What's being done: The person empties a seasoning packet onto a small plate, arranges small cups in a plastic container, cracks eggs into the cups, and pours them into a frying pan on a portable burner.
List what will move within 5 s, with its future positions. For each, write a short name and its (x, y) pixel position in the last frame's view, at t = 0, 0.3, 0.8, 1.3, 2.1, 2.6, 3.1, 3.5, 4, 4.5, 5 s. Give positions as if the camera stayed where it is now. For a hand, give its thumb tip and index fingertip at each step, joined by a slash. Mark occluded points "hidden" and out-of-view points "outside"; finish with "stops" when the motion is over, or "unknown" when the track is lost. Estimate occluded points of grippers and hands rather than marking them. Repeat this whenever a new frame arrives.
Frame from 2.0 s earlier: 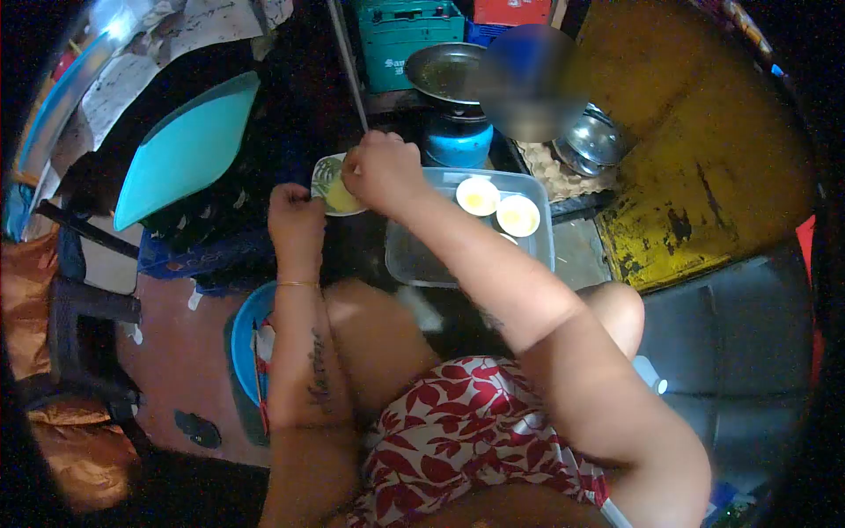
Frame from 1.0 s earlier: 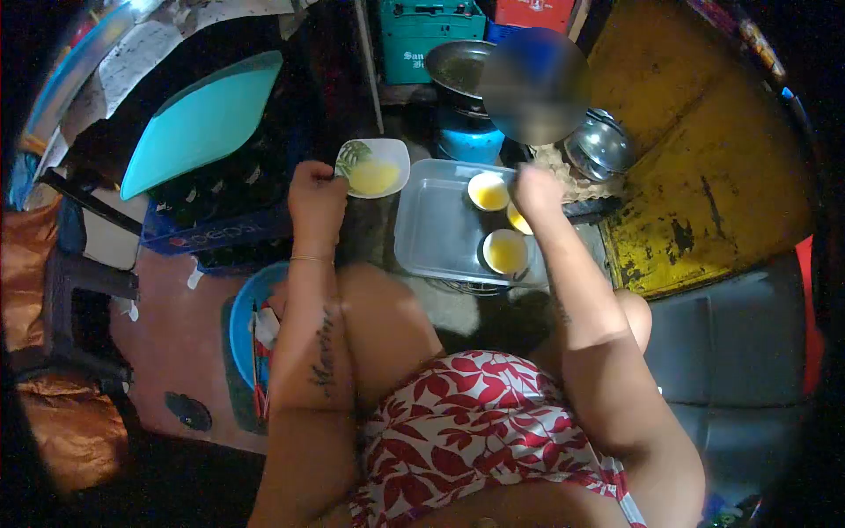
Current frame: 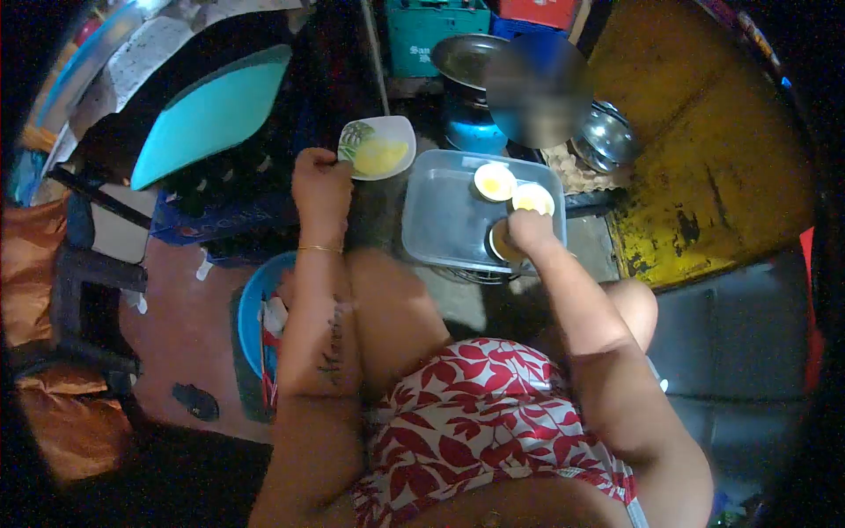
small white dish with leaf print: (376, 148) (341, 108) (197, 123) (204, 91) (195, 110) stops
left hand: (346, 166)/(335, 159) (287, 133)/(275, 128) (169, 134)/(169, 148) (219, 61)/(204, 62) (502, 241)/(508, 217) (476, 244)/(482, 215) (493, 259)/(500, 228) (497, 242)/(490, 217) (532, 263)/(500, 226) (498, 261)/(485, 203) (498, 264)/(488, 203)
right hand: (514, 236)/(516, 232) (518, 241)/(519, 235) (524, 235)/(522, 235) (526, 214)/(524, 201) (561, 246)/(551, 211) (648, 220)/(642, 205) (604, 290)/(604, 287) (652, 253)/(655, 248) (595, 187)/(594, 183) (595, 180)/(594, 178) (583, 172)/(581, 171)

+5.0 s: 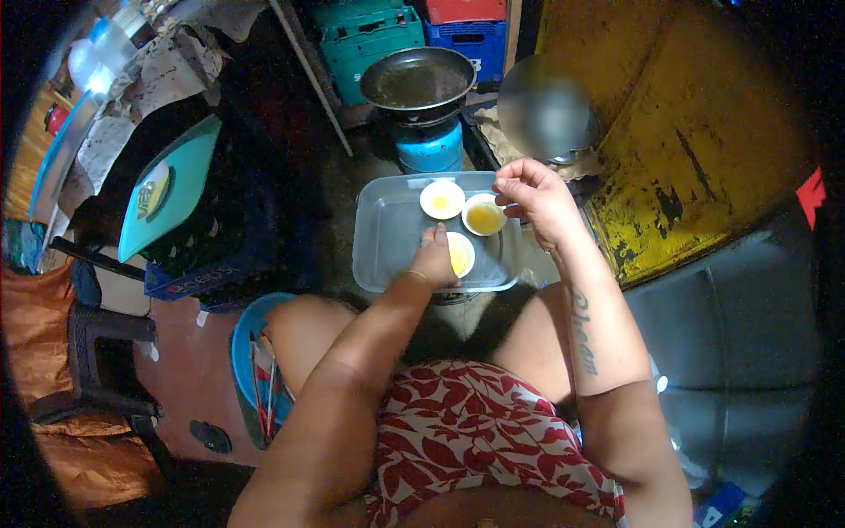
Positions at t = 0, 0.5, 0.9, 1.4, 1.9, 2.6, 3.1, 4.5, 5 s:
small white cup: (457, 255) (457, 253) (446, 247) (395, 155) (381, 74) (388, 49) (393, 31) (482, 251) (479, 258)
left hand: (456, 283)/(437, 223) (459, 283)/(439, 224) (444, 274)/(428, 222) (402, 182)/(378, 148) (389, 90)/(365, 74) (383, 66)/(373, 56) (395, 46)/(393, 41) (482, 284)/(478, 237) (448, 223)/(435, 180)
right hand: (499, 180)/(500, 179) (503, 180)/(504, 178) (500, 190)/(500, 186) (493, 253)/(487, 225) (516, 257)/(505, 224) (528, 256)/(514, 219) (529, 259)/(514, 218) (525, 218)/(523, 199) (525, 221)/(522, 197)

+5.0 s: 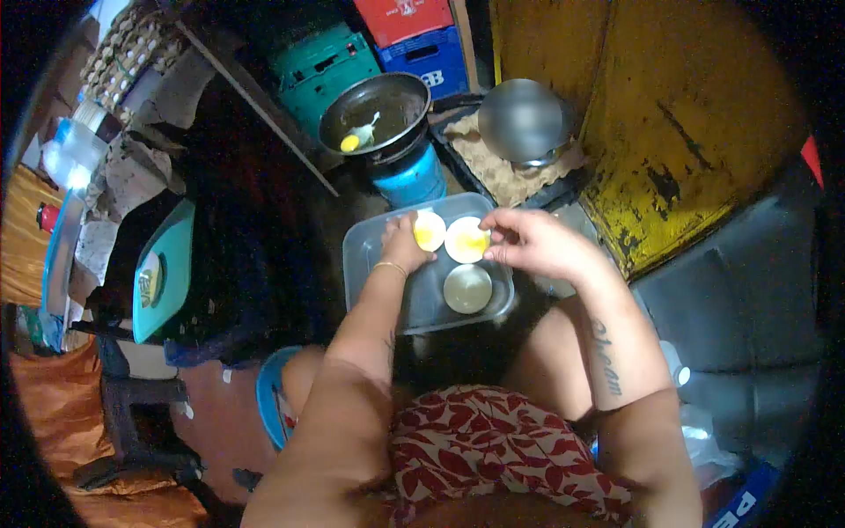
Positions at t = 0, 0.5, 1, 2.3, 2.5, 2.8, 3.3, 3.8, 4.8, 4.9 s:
small white cup: (428, 231) (421, 231) (374, 126) (377, 62) (361, 79) (401, 212) (394, 235) (388, 257) stops
small white cup: (467, 240) (467, 240) (467, 240) (467, 240) (467, 240) (467, 240) (467, 240) (477, 236) (468, 214) (467, 216)
left hand: (431, 257)/(411, 215) (432, 253)/(406, 214) (385, 150)/(362, 126) (374, 65)/(360, 49) (382, 94)/(347, 91) (419, 233)/(383, 202) (454, 253)/(422, 210) (484, 262)/(458, 215) (471, 249)/(450, 184) (470, 251)/(452, 184)
right hand: (493, 255)/(488, 229) (491, 264)/(482, 232) (498, 280)/(484, 245) (514, 283)/(497, 244) (510, 266)/(500, 237) (517, 205)/(518, 201) (504, 225)/(502, 213) (503, 222)/(502, 213) (481, 214)/(473, 206) (480, 214)/(473, 206)

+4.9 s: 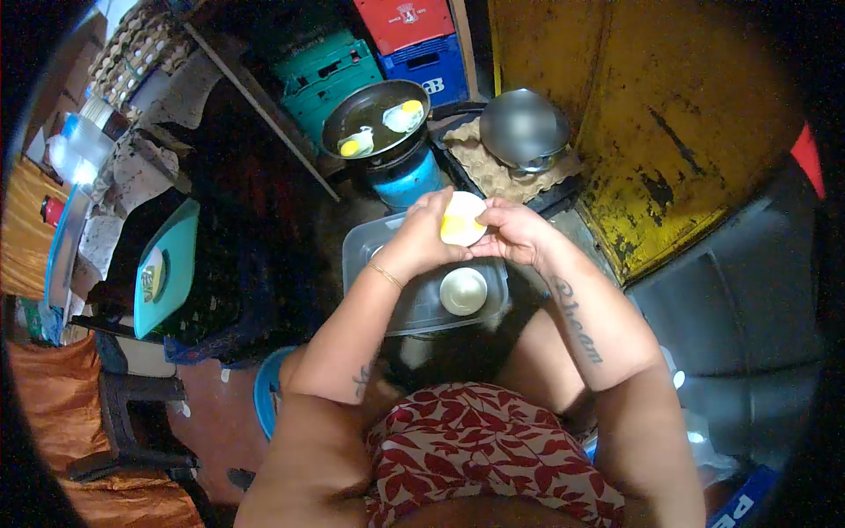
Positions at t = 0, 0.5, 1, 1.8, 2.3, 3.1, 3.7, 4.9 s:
small white cup: (376, 255) (376, 255) (376, 255) (376, 255) (376, 255) (376, 255) (428, 256) (350, 311)
small white cup: (462, 219) (406, 180) (343, 109) (340, 69) (329, 71) (468, 233) (459, 230) (459, 230)
left hand: (465, 253)/(448, 189) (414, 209)/(381, 158) (355, 122)/(329, 116) (350, 81)/(345, 76) (337, 77)/(310, 68) (467, 246)/(440, 220) (408, 268)/(408, 264) (335, 410)/(328, 404)
right hand: (475, 218)/(469, 210) (472, 219)/(472, 214) (475, 271)/(466, 239) (485, 285)/(475, 257) (485, 289)/(476, 262) (480, 313)/(477, 289) (465, 300)/(467, 274) (361, 321)/(361, 316)

